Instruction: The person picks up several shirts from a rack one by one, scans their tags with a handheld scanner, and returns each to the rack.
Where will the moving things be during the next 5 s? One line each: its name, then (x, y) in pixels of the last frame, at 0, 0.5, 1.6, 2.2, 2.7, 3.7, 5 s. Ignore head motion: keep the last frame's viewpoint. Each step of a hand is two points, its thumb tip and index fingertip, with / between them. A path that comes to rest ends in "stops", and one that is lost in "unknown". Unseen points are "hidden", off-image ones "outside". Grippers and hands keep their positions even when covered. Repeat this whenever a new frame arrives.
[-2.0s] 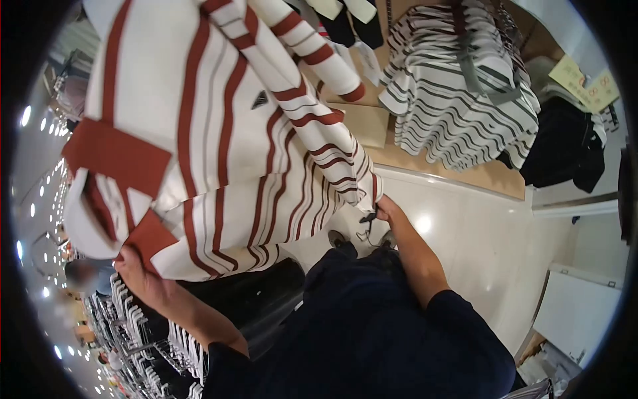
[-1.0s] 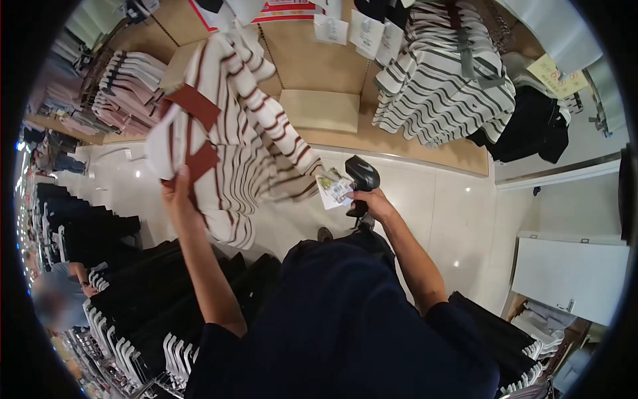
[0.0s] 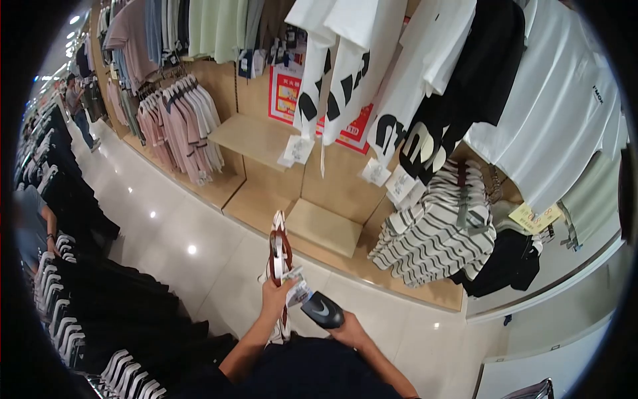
black handheld barcode scanner: (323, 310) (317, 308) hidden (409, 315) (442, 282) (442, 196) (444, 202)
red-striped white polo shirt on hanger: (279, 261) (269, 264) (253, 338) (317, 296) (387, 234) (406, 207) (447, 192)
left hand: (294, 280)/(291, 272) (283, 286)/(279, 278) (257, 341)/(250, 343) (319, 291)/(313, 292) (380, 219)/(373, 220) (408, 196)/(406, 192) (462, 182)/(464, 177)
right hand: (322, 325)/(323, 310) (315, 325)/(317, 312) (365, 359)/(365, 363) (402, 321)/(403, 325) (437, 290)/(438, 293) (447, 206)/(450, 200) (451, 211)/(452, 206)

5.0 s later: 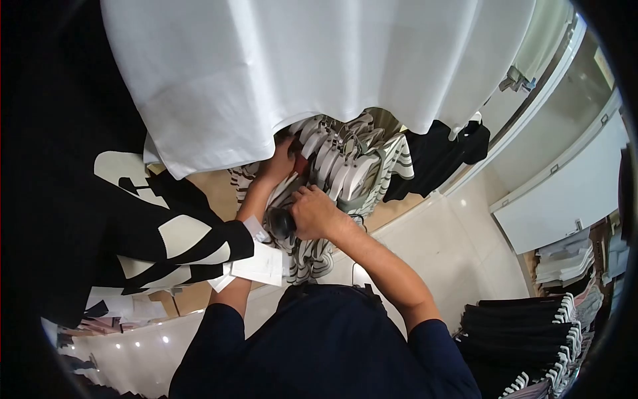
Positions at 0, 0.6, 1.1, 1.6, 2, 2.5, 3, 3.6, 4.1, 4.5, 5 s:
black handheld barcode scanner: (282, 223) (308, 255) (335, 263) (355, 296) (361, 304) (375, 298) (349, 320) (342, 363) (327, 366) (334, 357) (363, 306)
red-striped white polo shirt on hanger: hidden hidden (282, 128) (279, 129) (280, 125) (268, 314) (269, 377) (259, 363) (249, 393) (253, 396) (234, 372)
left hand: (294, 149)/(293, 136) (300, 137)/(296, 121) (307, 138)/(305, 125) (291, 150)/(283, 133) (290, 151)/(288, 137) (259, 325)/(252, 324) (261, 380)/(255, 381) (251, 388)/(245, 385) outside outside outside
right hand: (301, 227)/(300, 212) (328, 267)/(321, 247) (348, 274)/(343, 260) (368, 304)/(362, 293) (376, 311)/(367, 299) (384, 310)/(378, 298) (360, 332)/(353, 322) (346, 374)/(346, 361) (332, 377)/(332, 367) (337, 368)/(338, 361) (354, 314)/(355, 312)

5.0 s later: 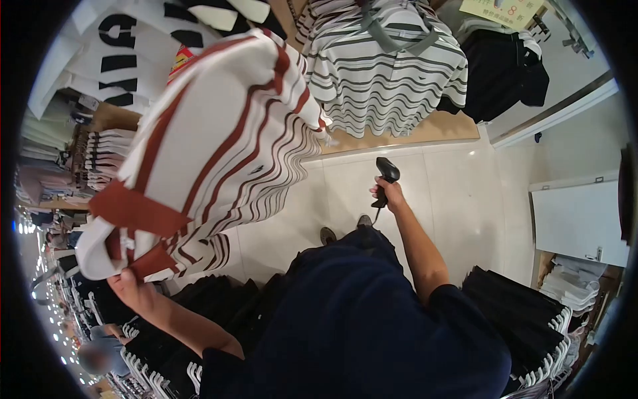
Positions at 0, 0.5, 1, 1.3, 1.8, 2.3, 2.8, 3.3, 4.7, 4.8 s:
black handheld barcode scanner: (387, 174) (390, 162) (403, 114) (322, 194) (354, 227) (359, 184) (390, 165) (387, 168) (314, 150) (317, 148)
red-striped white polo shirt on hanger: (224, 160) (241, 156) (324, 191) (327, 150) (284, 180) (275, 165) (273, 159) (231, 145) (319, 191) (317, 197)
left hand: (123, 271)/(110, 245) (111, 270)/(100, 251) (288, 194)/(278, 181) (287, 169)/(309, 163) (279, 169)/(274, 160) (266, 156)/(241, 149) (210, 193)/(178, 177) (96, 284)/(84, 269) (292, 189)/(294, 182) (300, 192)/(298, 184)
right hand: (375, 178)/(376, 180) (380, 168)/(379, 166) (381, 132)/(388, 119) (324, 194)/(316, 177) (353, 221)/(345, 205) (364, 203)/(363, 187) (383, 176)/(385, 178) (383, 167)/(375, 175) (312, 179)/(312, 166) (313, 179)/(313, 165)

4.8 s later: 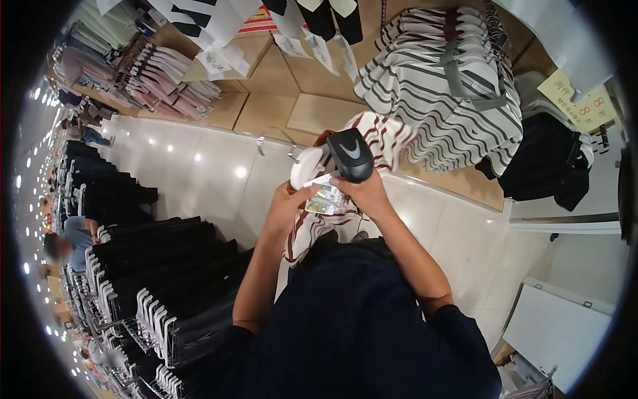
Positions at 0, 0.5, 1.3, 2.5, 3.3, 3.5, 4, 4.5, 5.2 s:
black handheld barcode scanner: (350, 156) (356, 169) (357, 216) (409, 35) (412, 52) (414, 53) (411, 51) (416, 116) (403, 167)
red-striped white polo shirt on hanger: (329, 199) (322, 192) (326, 188) (357, 65) (427, 43) (440, 39) hidden hidden hidden
left hand: (315, 188)/(318, 180) (332, 197)/(334, 178) (324, 191)/(332, 176) (336, 65)/(336, 63) (450, 30)/(457, 22) (467, 22)/(469, 17) (449, 22)/(452, 15) (464, 24)/(470, 20) (311, 116)/(307, 112)
right hand: (333, 182)/(339, 169) (344, 197)/(347, 176) (376, 227)/(369, 210) (416, 47)/(425, 45) (420, 67)/(433, 67) (420, 67)/(433, 68) (417, 66)/(431, 65) (415, 133)/(422, 117) (406, 187)/(409, 174)

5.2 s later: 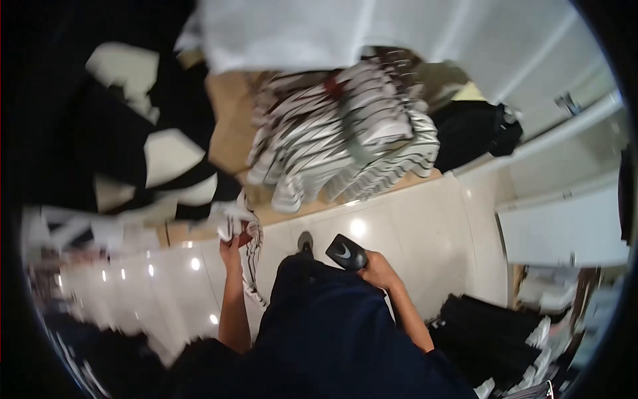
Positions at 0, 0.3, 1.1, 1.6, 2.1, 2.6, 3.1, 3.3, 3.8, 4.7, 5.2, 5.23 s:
black handheld barcode scanner: (347, 253) (344, 290) (384, 261) (354, 258) (355, 276) (288, 302) (257, 304) (268, 343) (262, 326) (333, 195) (289, 106) (290, 109)
red-striped white polo shirt on hanger: (247, 244) (248, 294) (254, 321) (215, 336) (224, 337) (248, 341) (226, 317) (214, 313) (228, 308) (239, 237) (237, 166) (236, 165)
left hand: (237, 234)/(231, 230) (241, 298)/(235, 296) outside/(185, 398) outside (172, 371)/(166, 361) (219, 324)/(220, 309) (216, 322)/(218, 309) (211, 314)/(211, 303) (222, 296)/(217, 283) (221, 216)/(213, 213) (213, 181)/(211, 179) (214, 178)/(212, 177)
right hand: (359, 270)/(355, 256) (356, 299)/(349, 287) (374, 268)/(372, 268) (349, 261)/(341, 258) (341, 295)/(342, 280) (266, 321)/(271, 305) (253, 323)/(256, 311) (275, 356)/(272, 340) (269, 339)/(268, 325) (340, 218)/(339, 196) (288, 110)/(299, 98) (290, 112)/(301, 100)

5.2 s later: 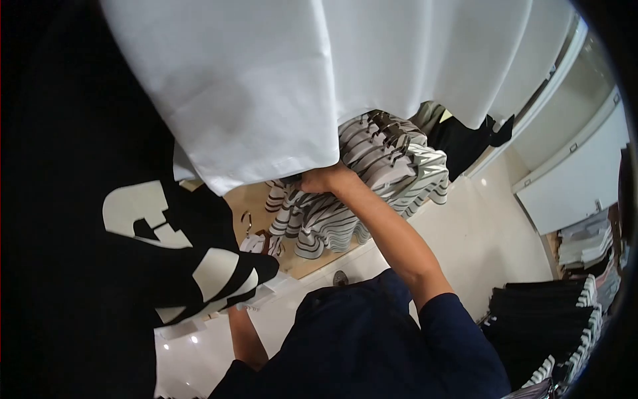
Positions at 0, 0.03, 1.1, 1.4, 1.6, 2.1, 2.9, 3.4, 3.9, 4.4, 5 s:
black handheld barcode scanner: (294, 181) (296, 182) (313, 202) (311, 206) (309, 206) (309, 202) (401, 264) (366, 282) (389, 312) (418, 304) (407, 292)
red-striped white polo shirt on hanger: (261, 244) (260, 243) (319, 165) hidden hidden hidden hidden hidden hidden hidden hidden
red-striped white polo shirt on hanger: hidden hidden hidden hidden hidden hidden hidden (276, 174) (300, 314) (325, 369) (257, 372)
left hand: (243, 264)/(240, 262) (243, 261)/(240, 259) (330, 130)/(321, 118) (327, 159)/(325, 147) (323, 151)/(319, 137) (333, 140)/(329, 133) (313, 130)/(317, 115) (285, 208)/(286, 197) (299, 322)/(293, 321) outside outside
right hand: (295, 185)/(301, 169) (297, 186)/(303, 170) (329, 218)/(335, 203) (328, 219)/(333, 205) (326, 220)/(331, 205) (324, 218)/(331, 202) (386, 278)/(397, 254) (373, 292)/(373, 279) (394, 326)/(391, 313) (411, 317)/(410, 313) (408, 288)/(398, 287)

